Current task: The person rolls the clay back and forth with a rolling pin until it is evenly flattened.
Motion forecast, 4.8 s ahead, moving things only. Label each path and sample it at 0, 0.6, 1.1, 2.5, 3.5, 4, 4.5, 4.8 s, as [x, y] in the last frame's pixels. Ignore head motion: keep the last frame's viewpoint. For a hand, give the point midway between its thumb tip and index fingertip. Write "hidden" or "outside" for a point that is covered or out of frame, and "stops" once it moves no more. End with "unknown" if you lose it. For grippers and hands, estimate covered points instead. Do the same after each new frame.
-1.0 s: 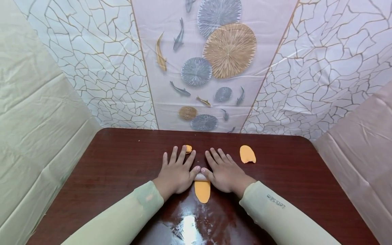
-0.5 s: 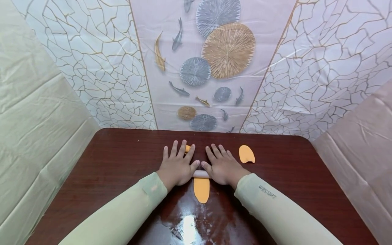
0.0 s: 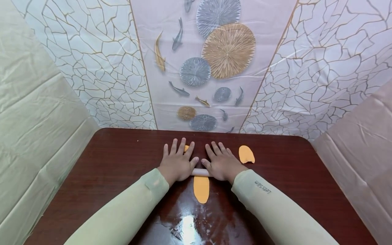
pale lilac rolling pin: [200, 172] [200, 173] [200, 175] [198, 185] [197, 195] [197, 198] [197, 198] [197, 193]
left hand: [200, 150] [200, 150] [200, 154] [201, 179] [198, 203] [196, 210] [198, 207] [200, 198]

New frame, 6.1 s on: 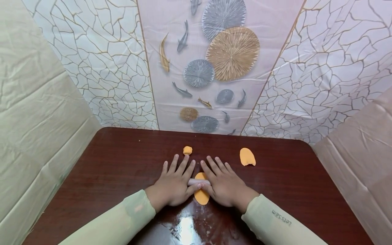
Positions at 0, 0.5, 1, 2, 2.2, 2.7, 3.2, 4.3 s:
pale lilac rolling pin: [198, 182] [200, 179] [200, 176] [200, 168] stops
left hand: [202, 171] [200, 164] [200, 156] [202, 151] [204, 160] [198, 168] stops

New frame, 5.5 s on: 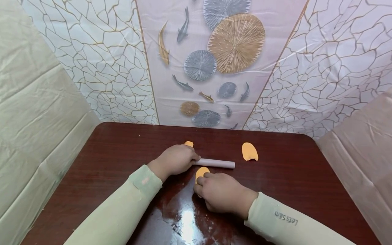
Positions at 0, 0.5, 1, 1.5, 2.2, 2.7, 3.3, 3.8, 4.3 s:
flat orange clay oval: [202, 176] [202, 175] [203, 175] [212, 161] [265, 140] [263, 144] [263, 151] stops
right hand: [204, 192] [205, 188] [208, 185] [220, 161] [268, 139] [271, 147] [273, 159] [267, 160] [229, 150]

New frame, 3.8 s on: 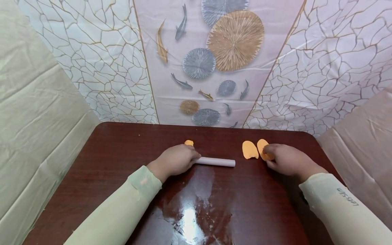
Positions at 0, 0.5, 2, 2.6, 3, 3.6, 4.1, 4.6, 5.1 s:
small orange clay piece: [189, 144] [189, 144] [190, 145] [203, 155] [204, 170] [203, 175] stops
left hand: [202, 160] [199, 160] [193, 161] [195, 161] [196, 160] [196, 160] [197, 160] [191, 161] [191, 164]
right hand: [268, 158] [229, 149] [192, 151] [204, 157] [206, 171] [205, 176] [215, 157] [214, 160] [217, 162]

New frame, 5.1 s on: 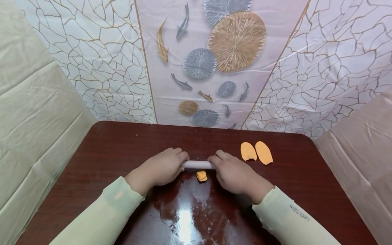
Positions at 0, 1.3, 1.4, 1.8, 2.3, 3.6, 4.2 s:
pale lilac rolling pin: [199, 165] [200, 173] [200, 173] [200, 176] [199, 179] [200, 186] [201, 187]
left hand: [190, 165] [198, 169] [199, 169] [200, 173] [200, 178] [201, 194] unknown
right hand: [216, 164] [212, 173] [212, 173] [211, 176] unknown

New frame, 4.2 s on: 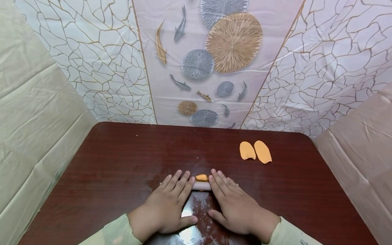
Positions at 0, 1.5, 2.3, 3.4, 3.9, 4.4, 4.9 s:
pale lilac rolling pin: [200, 186] [200, 177] [200, 174] [199, 169] [199, 165] hidden hidden
right hand: [212, 192] [209, 173] [208, 164] [206, 150] [207, 145] unknown

